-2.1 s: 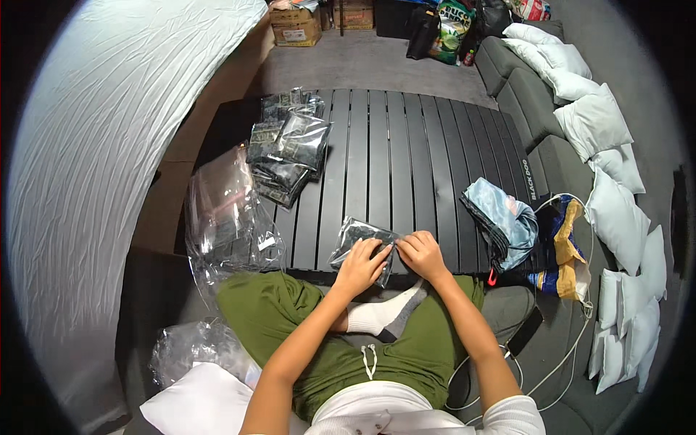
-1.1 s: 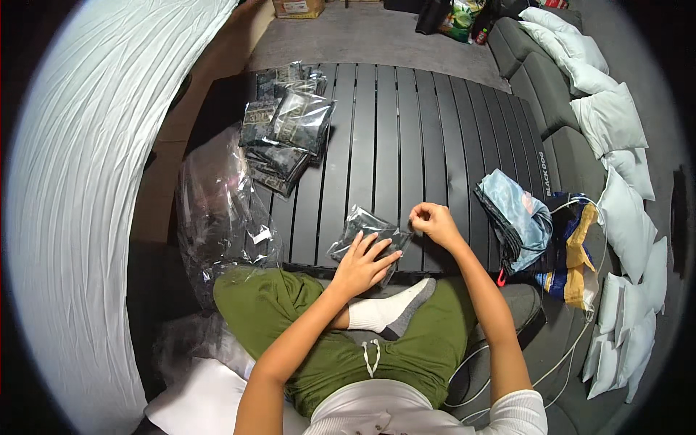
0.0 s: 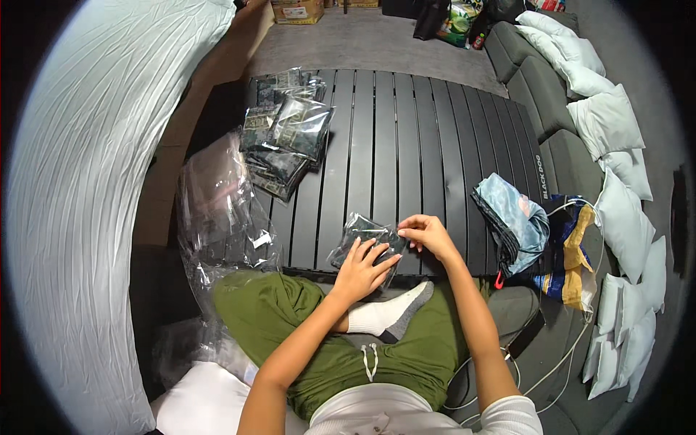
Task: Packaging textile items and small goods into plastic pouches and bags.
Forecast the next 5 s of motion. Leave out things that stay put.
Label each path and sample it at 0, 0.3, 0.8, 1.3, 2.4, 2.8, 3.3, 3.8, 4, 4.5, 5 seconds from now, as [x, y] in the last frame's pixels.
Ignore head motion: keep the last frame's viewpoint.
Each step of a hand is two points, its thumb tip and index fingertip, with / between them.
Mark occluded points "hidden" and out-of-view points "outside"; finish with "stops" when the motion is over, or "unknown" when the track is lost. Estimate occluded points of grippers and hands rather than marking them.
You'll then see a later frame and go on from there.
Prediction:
left hand: [386, 271]/[399, 256] [386, 272]/[398, 257] [389, 270]/[400, 254] [353, 203]/[342, 194] [344, 202]/[342, 207] [342, 200]/[343, 200] [343, 199]/[342, 199] [341, 203]/[342, 202] [343, 204]/[344, 202] [340, 215]/[341, 211] [338, 223]/[340, 218]
right hand: [402, 232]/[400, 228] [399, 223]/[402, 224] [405, 214]/[404, 218] [408, 214]/[406, 216] [401, 205]/[402, 207] [402, 201]/[400, 201] [403, 201]/[402, 198] [406, 203]/[405, 202] [407, 205]/[405, 202] [408, 215]/[406, 210] [409, 225]/[406, 220]

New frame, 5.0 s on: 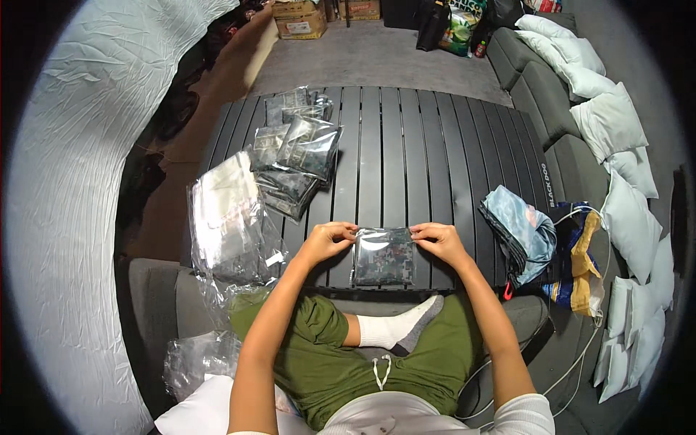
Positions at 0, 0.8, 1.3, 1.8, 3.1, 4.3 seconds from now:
clear plastic pouch with folded camouflage POLICE fabric: [384, 257] [385, 253] [387, 251] [396, 242] [371, 229] [417, 303]
left hand: [350, 241]/[352, 235] [382, 252]/[381, 230] [375, 243]/[357, 218] [374, 221]/[369, 211] [366, 230]/[347, 214] [371, 283]/[372, 278]
right hand: [420, 240]/[417, 236] [391, 261]/[402, 229] [403, 251]/[415, 221] [420, 228]/[419, 224] [372, 228]/[367, 207] [448, 281]/[449, 289]

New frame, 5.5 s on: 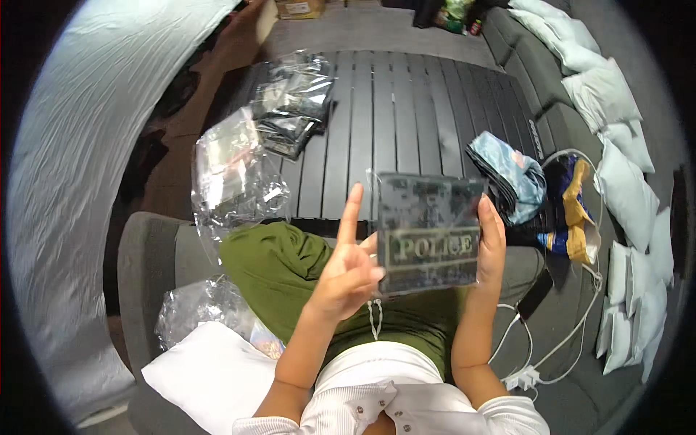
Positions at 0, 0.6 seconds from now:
clear plastic pouch with folded camouflage POLICE fabric: [428, 234] [322, 92]
left hand: [381, 270]/[376, 199] [290, 96]/[301, 99]
right hand: [484, 199]/[471, 202] [427, 194]/[411, 193]

